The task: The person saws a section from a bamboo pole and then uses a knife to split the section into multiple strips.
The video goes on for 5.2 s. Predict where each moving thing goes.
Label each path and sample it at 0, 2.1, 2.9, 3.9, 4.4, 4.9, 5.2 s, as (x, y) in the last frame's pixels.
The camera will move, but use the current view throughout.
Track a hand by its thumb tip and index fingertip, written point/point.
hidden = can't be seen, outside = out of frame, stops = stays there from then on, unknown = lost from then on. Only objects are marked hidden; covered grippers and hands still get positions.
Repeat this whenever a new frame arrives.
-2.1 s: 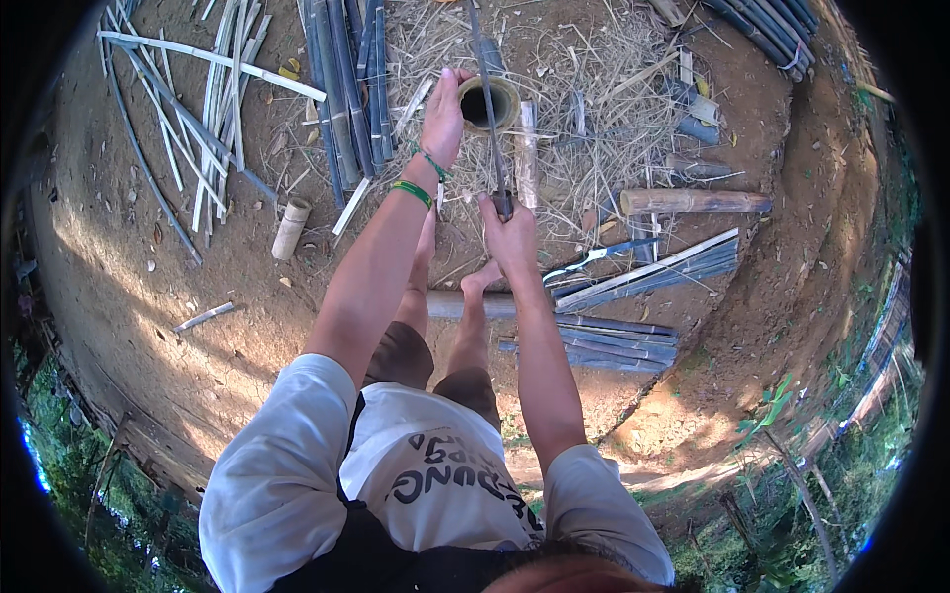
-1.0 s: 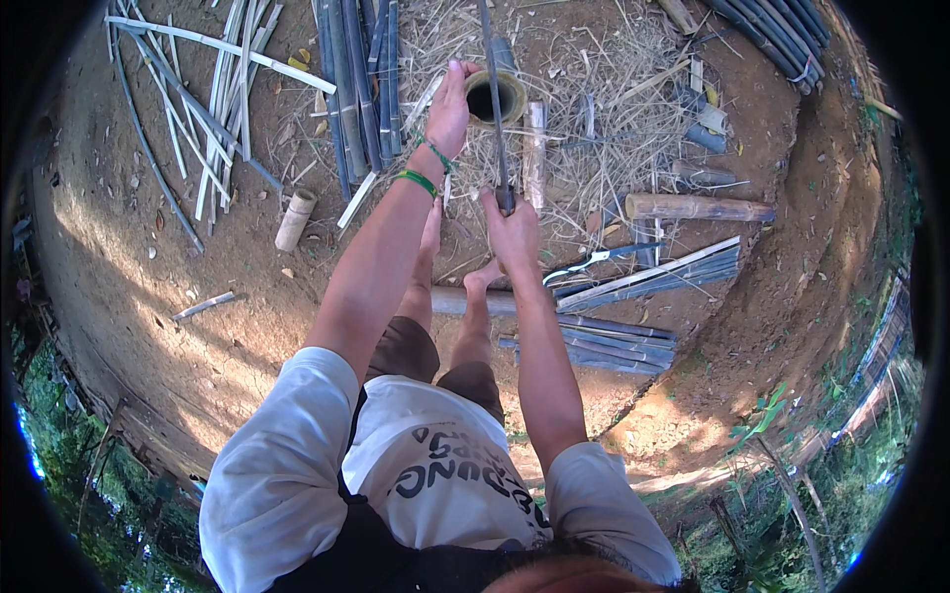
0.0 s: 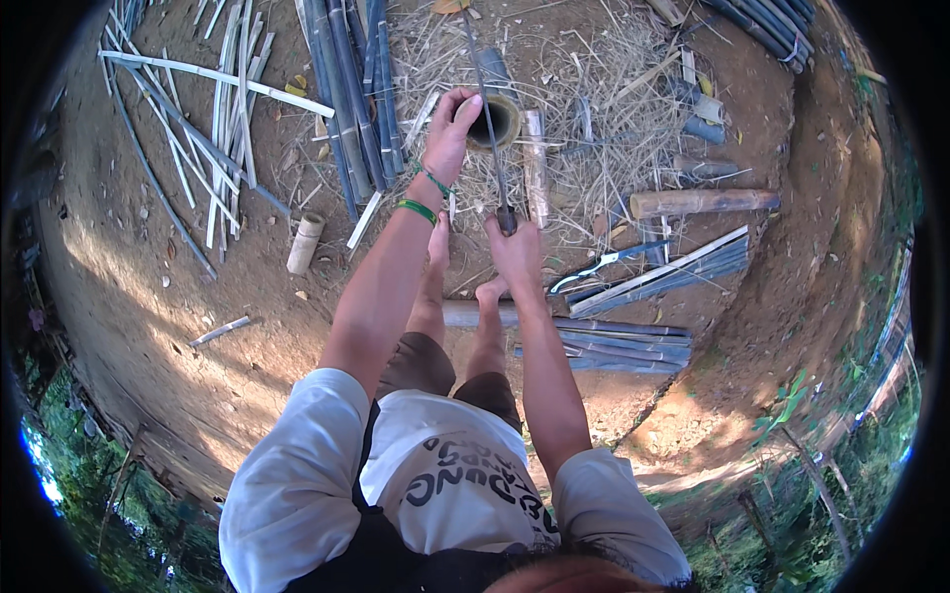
machete with wooden handle: (491, 133) (495, 132) (520, 146) (424, 106) (349, 120) (412, 112) (453, 107)
wooden log mallet: (534, 166) (534, 166) (534, 166) (534, 166) (523, 151) (580, 201) (725, 79)
brown bamboo section: (491, 122) (493, 123) (512, 114) (491, 98) (442, 96) (458, 104) (467, 104)
left hand: (476, 97)/(474, 94) (475, 8)/outside (609, 71)/(639, 35) (449, 171)/(442, 169) (375, 204)/(354, 192) (408, 193)/(394, 202) (437, 191)/(421, 194)
right hand: (492, 217)/(498, 229) (499, 217)/(504, 227) (516, 215)/(520, 225) (502, 190)/(484, 190) (520, 204)/(550, 192) (561, 256)/(577, 237) (662, 215)/(719, 164)

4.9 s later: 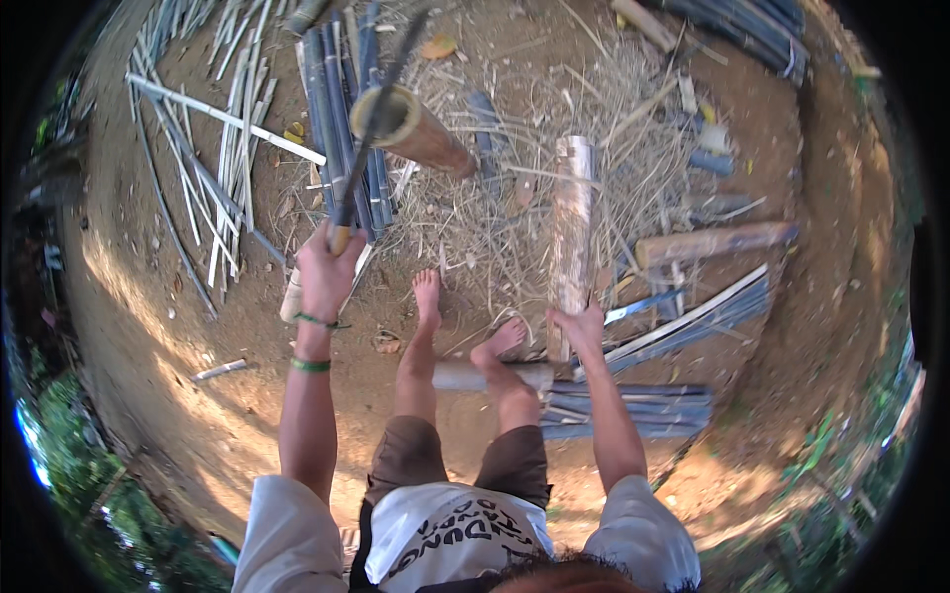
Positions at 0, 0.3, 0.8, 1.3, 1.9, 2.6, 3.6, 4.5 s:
machete with wooden handle: (367, 144) (406, 136) (422, 176) (424, 195) (411, 196) (408, 181) (456, 165) (420, 164)
wooden log mallet: (572, 245) (698, 40) (513, 175) (511, 204) (503, 198) (563, 52) (562, 144) (543, 169)
brown bamboo section: (416, 133) (421, 132) (430, 141) (423, 156) (410, 166) (425, 142) (478, 127) (453, 132)
left hand: (361, 231)/(349, 241) (392, 230)/(377, 234) (409, 234)/(396, 230) (422, 227)/(407, 221) (417, 234)/(403, 232) (396, 239)/(379, 239) (432, 205)/(419, 202) (390, 198)/(379, 193)
right hand: (550, 308)/(571, 287) (638, 226)/(712, 149) (530, 297)/(563, 240) (570, 340)/(607, 277) (574, 333)/(609, 270) (548, 302)/(597, 222) (563, 206)/(592, 171) (536, 234)/(550, 209)

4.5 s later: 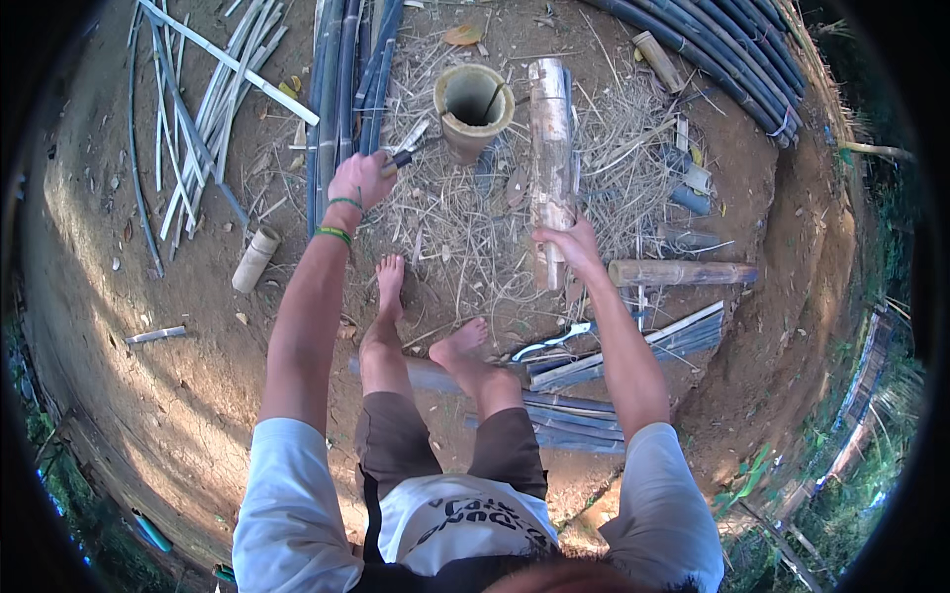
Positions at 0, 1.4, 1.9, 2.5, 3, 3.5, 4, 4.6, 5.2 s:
machete with wooden handle: (430, 141) (460, 139) (443, 121) (439, 144) (439, 150) (451, 148) (451, 129) (462, 104) (446, 115)
wooden log mallet: (552, 170) (595, 164) (620, 267) (467, 173) (474, 171) (481, 184) (479, 154) (397, 242) (441, 251)
brown bamboo section: (472, 116) (522, 129) (485, 110) (527, 131) (525, 135) (541, 139) (542, 116) (478, 141) (487, 106)
left hand: (391, 169)/(379, 162) (425, 152)/(414, 136) (396, 140)/(383, 118) (407, 156)/(396, 142) (410, 160)/(398, 151) (429, 161)/(412, 144) (447, 148)/(423, 119) (436, 124)/(407, 92) (398, 139)/(391, 115)
right hand: (536, 232)/(550, 211) (549, 211)/(573, 197) (532, 296)/(583, 266) (464, 242)/(496, 212) (461, 232)/(498, 208) (461, 232)/(486, 208) (591, 201)/(572, 192) (419, 249)/(407, 222) (461, 298)/(477, 271)

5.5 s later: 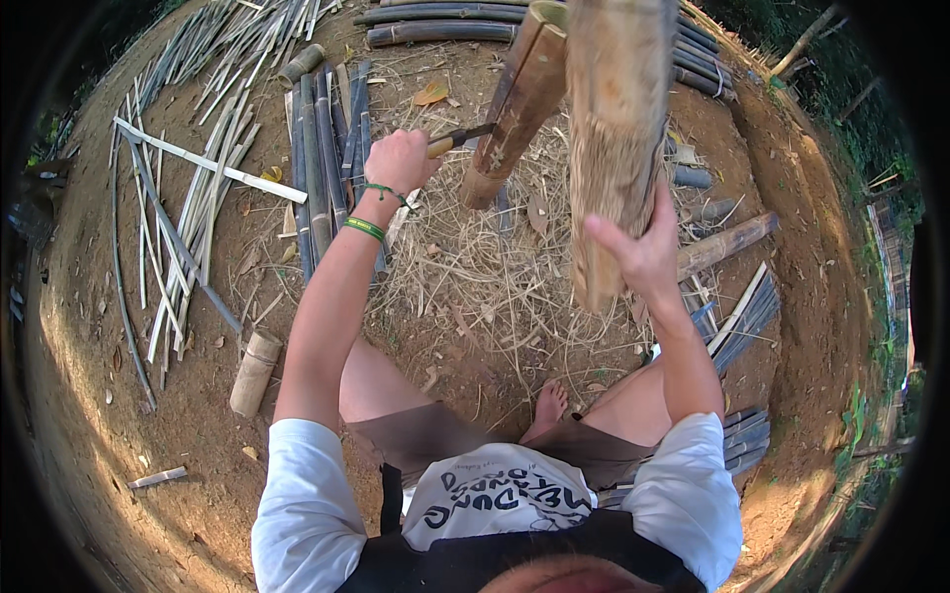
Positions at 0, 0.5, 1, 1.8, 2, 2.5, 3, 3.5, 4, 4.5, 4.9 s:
machete with wooden handle: (475, 132) (490, 170) (475, 166) (480, 155) (481, 149) (477, 139) (459, 128) (476, 128) (479, 139) (476, 139) (467, 146)
wooden log mallet: (617, 133) (525, 145) (512, 181) (539, 155) (707, 162) (715, 118) (683, 92) (575, 161) (641, 94) (679, 133) (506, 160)
brown bamboo section: (520, 104) (601, 141) (579, 128) (598, 123) (553, 125) (534, 109) (495, 88) (531, 93) (533, 98) (530, 103) (558, 99)
left hand: (436, 165)/(417, 151) (466, 191)/(449, 178) (460, 190)/(442, 179) (459, 167)/(448, 152) (447, 172)/(434, 155) (433, 161)/(424, 148) (415, 157)/(399, 148) (432, 146)/(415, 137) (428, 156)/(411, 153) (430, 150)/(421, 145) (441, 156)/(436, 153)
right hand: (581, 223)/(614, 164) (516, 202)/(545, 168) (502, 235)/(530, 209) (508, 248)/(532, 201) (641, 232)/(671, 181) (660, 139)/(704, 131) (657, 86)/(692, 77) (562, 163)/(582, 152) (598, 122)/(630, 107) (624, 204)/(654, 168) (501, 205)/(531, 171)

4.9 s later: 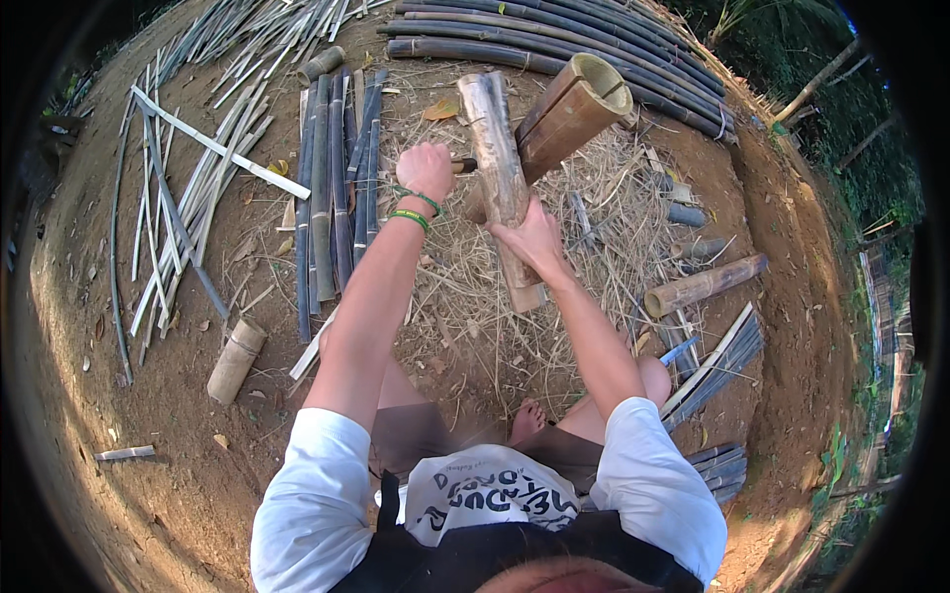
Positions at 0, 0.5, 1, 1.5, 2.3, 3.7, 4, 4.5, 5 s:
machete with wooden handle: (466, 165) (478, 166) (476, 170) (473, 173) (460, 165) (480, 208) (478, 214) (601, 297) (562, 366)
wooden log mallet: (502, 181) (526, 126) (515, 118) (506, 126) (664, 119) (584, 258) stops
brown bamboo section: (557, 127) (578, 107) (484, 177) (486, 170) (516, 109) (619, 238) (619, 238) (619, 238) (610, 239)
left hand: (440, 172)/(435, 168) (443, 172)/(434, 169) (441, 179)/(430, 180) (429, 187)/(425, 187) (421, 188)/(408, 184) (466, 249)/(448, 259) (479, 283)/(459, 280) (504, 273)/(491, 234) (538, 261)/(549, 209)
right hand: (493, 223)/(524, 194) (500, 196)/(538, 164) (502, 172)/(548, 131) (503, 155)/(544, 115) (633, 166)/(681, 134) (584, 253)/(589, 259) (467, 267)/(459, 283) (553, 325)/(549, 329) (512, 389)/(528, 400)

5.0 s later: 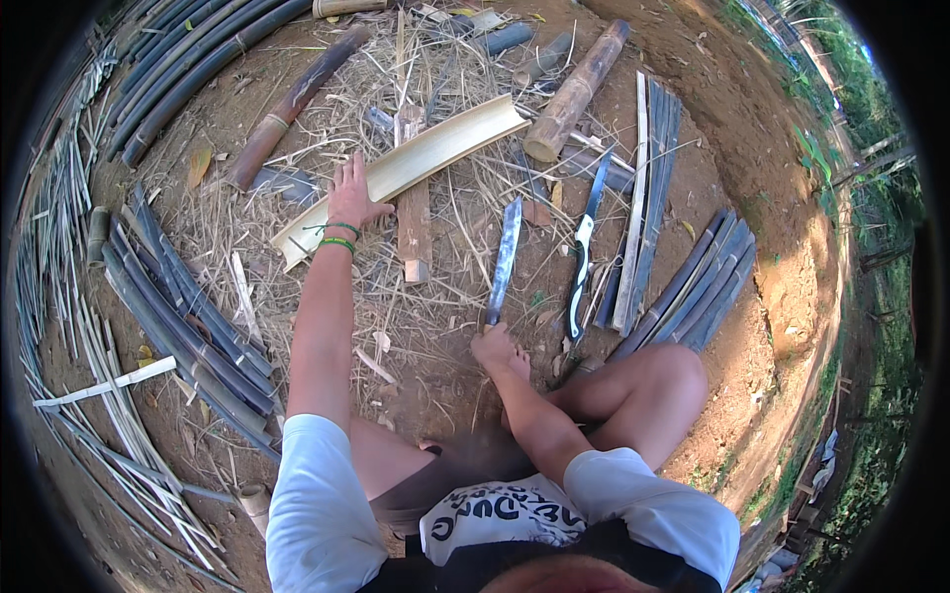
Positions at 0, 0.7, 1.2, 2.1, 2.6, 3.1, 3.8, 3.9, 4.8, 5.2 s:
machete with wooden handle: (502, 274) (493, 275) (491, 274) (284, 43) (243, 116) (248, 144) (278, 286) (290, 289) (241, 353) (253, 325)
brown bamboo section: (401, 168) (366, 143) (274, 99) (133, 349) hidden hidden hidden hidden hidden (158, 545)
left hand: (389, 209)/(355, 151) (332, 220)/(306, 175) (278, 160)/(229, 133) (308, 244)/(251, 274) (202, 346)/(130, 342) (78, 296)/(71, 299) (210, 325)/(183, 340) (218, 333)/(192, 346) (227, 356)/(198, 360) (259, 430)/(199, 409)
right hand: (474, 334)/(497, 329) (462, 334)/(484, 329) (463, 335)/(483, 330) (202, 240)/(242, 209) (186, 283)/(213, 263) (277, 338)/(280, 299) (390, 460)/(399, 447) (399, 459)/(407, 444) (378, 471)/(397, 462) (380, 449)/(400, 446)

